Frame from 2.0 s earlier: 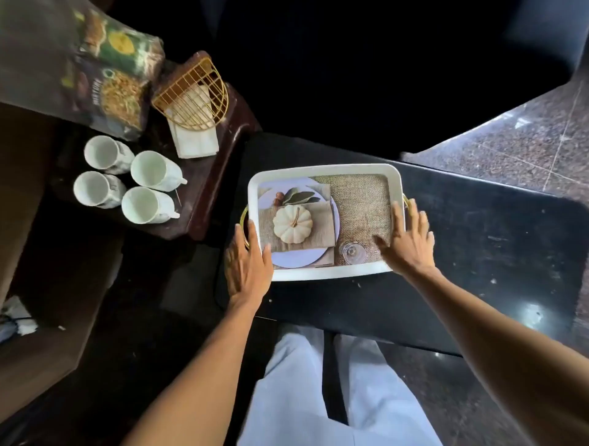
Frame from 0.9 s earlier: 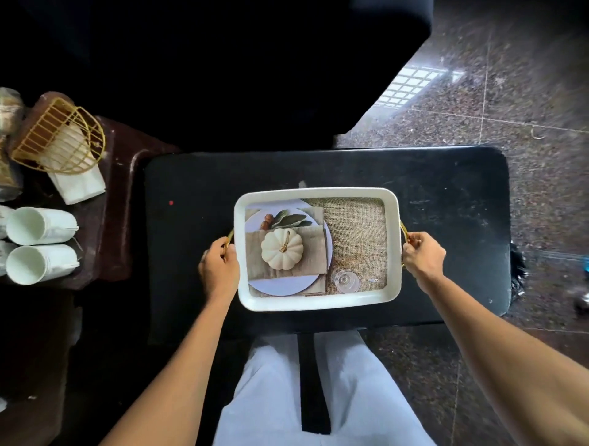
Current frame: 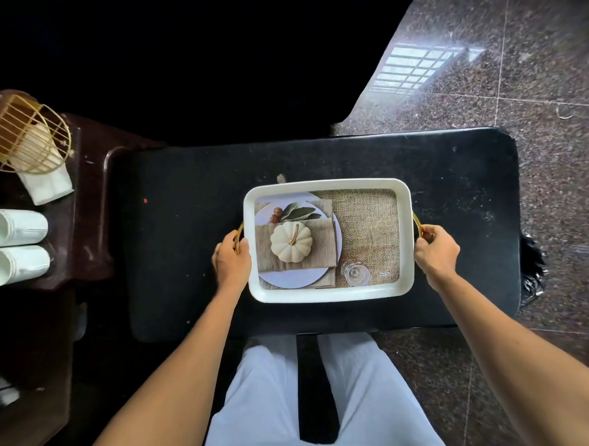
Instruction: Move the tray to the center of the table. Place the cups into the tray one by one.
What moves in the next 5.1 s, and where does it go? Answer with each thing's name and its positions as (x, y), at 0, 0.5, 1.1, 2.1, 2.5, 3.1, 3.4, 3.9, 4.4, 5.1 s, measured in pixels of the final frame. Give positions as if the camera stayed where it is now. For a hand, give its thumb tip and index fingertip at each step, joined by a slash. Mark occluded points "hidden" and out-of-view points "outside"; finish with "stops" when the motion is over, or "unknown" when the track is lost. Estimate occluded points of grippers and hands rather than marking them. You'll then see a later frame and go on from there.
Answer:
white printed tray with gold handles: (329, 240) (341, 232) stops
pale green-white mug: (18, 264) (18, 264) (18, 264) (21, 262) (82, 288) (269, 280) (273, 278) (274, 277) (266, 280) (266, 280)
pale green-white mug: (18, 227) (18, 227) (18, 227) (18, 227) (18, 227) (18, 227) (18, 227) (18, 227) (18, 227) (8, 222)
left hand: (241, 239)/(234, 230) (200, 279)/(183, 258) outside outside (26, 304)/(33, 287) (242, 281)/(249, 274) (252, 279)/(256, 272) (244, 279)/(250, 271) (65, 302)/(71, 291) outside
right hand: (423, 242)/(418, 233) (369, 253)/(363, 237) (125, 332)/(119, 325) (34, 270)/(33, 271) (93, 298)/(99, 297) (288, 286)/(292, 283) (294, 283)/(296, 281) (299, 290)/(298, 276) (166, 291)/(166, 279) (15, 228)/(30, 220)

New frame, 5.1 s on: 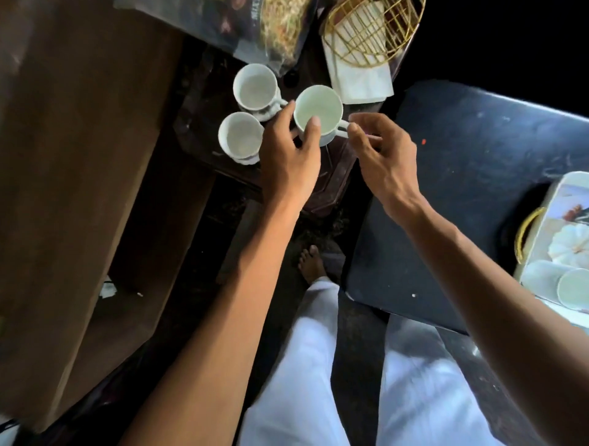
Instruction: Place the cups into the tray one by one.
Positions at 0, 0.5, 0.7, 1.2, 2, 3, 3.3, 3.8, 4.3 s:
pale green-white mug: (318, 112) (333, 114) (380, 130) (565, 206) (573, 243) (564, 242) stops
left hand: (313, 117)/(294, 101) (323, 121)/(303, 103) (372, 133)/(354, 114) (554, 205)/(550, 199) (574, 236)/(566, 245) (502, 200)/(507, 200) (364, 185)/(375, 180) (245, 170)/(256, 161) (216, 148)/(215, 135)
right hand: (354, 123)/(352, 119) (363, 124)/(362, 121) (414, 140)/(413, 138) outside outside outside (570, 219)/(568, 207) (368, 176)/(367, 164) (266, 164)/(272, 147)

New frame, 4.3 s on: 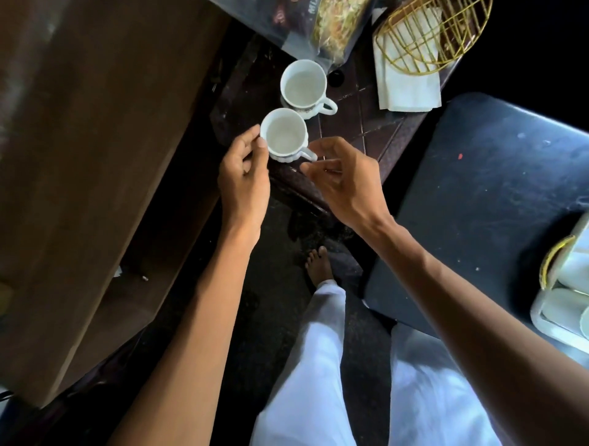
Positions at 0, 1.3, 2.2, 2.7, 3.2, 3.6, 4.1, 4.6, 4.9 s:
small white textured cup: (284, 134) (579, 280) outside outside outside stops
small white textured cup: (305, 87) (305, 87) (305, 87) (305, 87) (305, 87) (305, 87) (305, 87) (324, 107) (468, 192)
left hand: (259, 143)/(256, 129) (579, 285)/(575, 267) outside outside (572, 292)/outside (410, 200)/(436, 191) (267, 92)/(270, 81) (288, 98)/(307, 97) (439, 192)/(455, 188)
right hand: (306, 165)/(314, 148) outside outside outside outside (570, 230)/(570, 222) (343, 119)/(348, 105) (358, 115)/(355, 112) (506, 206)/(505, 202)

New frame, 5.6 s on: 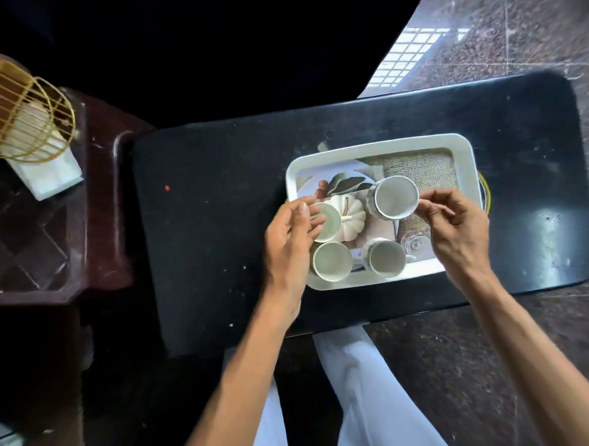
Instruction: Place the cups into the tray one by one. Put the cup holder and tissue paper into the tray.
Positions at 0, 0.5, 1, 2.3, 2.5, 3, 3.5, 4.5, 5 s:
small white textured cup: (394, 198) (380, 214) (376, 218) stops
gold wire holder with wooden base: (33, 112) (33, 112) (33, 112) (33, 112) (33, 112) outside (163, 208) (448, 217) (447, 216)
left hand: (302, 205)/(316, 201) (296, 222)/(308, 216) (265, 233)/(279, 223) outside (42, 156)/outside (13, 139)/outside (150, 242)/(123, 189) (457, 190)/(453, 193) (447, 191)/(446, 187)
right hand: (417, 203)/(415, 197) (402, 217)/(399, 213) (396, 219)/(395, 209) (42, 220)/(26, 148) (39, 214)/(29, 142) (44, 194)/(57, 137) (164, 221)/(150, 196) (507, 195)/(461, 201) (529, 194)/(470, 202)

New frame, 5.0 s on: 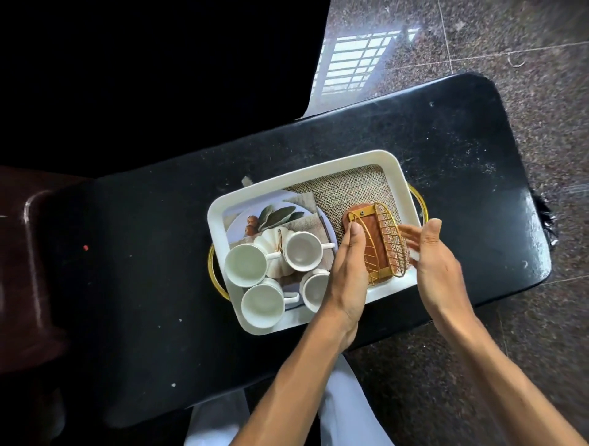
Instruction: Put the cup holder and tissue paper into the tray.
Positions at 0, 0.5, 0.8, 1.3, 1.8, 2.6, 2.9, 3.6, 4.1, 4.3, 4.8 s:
white folded tissue paper: outside outside outside outside outside (253, 262) (372, 230) (379, 237) stops
left hand: (357, 222)/(364, 212) outside/(48, 259) outside outside outside (212, 236)/(211, 222) (338, 195)/(335, 189) (360, 202)/(360, 197) (276, 229)/(268, 197) (173, 266)/(165, 227) outside
right hand: (439, 215)/(393, 224) (146, 258)/(174, 232) outside outside outside (275, 288)/(277, 302) (410, 273)/(410, 270) (394, 291)/(403, 272) (348, 288)/(354, 264) (223, 292)/(235, 252) outside

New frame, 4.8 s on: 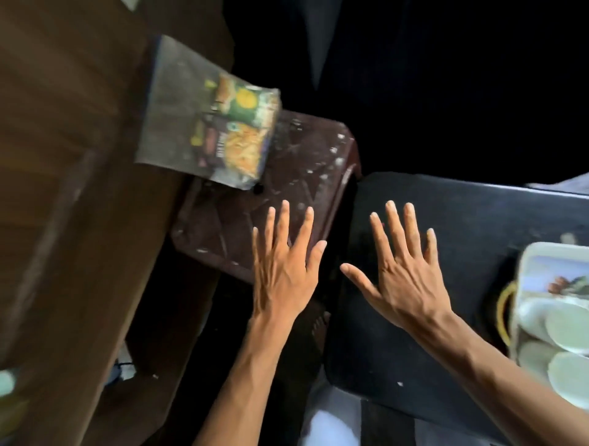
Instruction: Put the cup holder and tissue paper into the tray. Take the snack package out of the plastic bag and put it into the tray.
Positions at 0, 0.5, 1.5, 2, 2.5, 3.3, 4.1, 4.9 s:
clear zip bag with snack packets: (208, 118) (208, 118) (488, 386) outside outside hidden hidden hidden
left hand: (318, 243)/(305, 210) (143, 151)/(115, 147) outside unknown
right hand: (348, 263)/(380, 214) (218, 217)/(248, 168) outside unknown

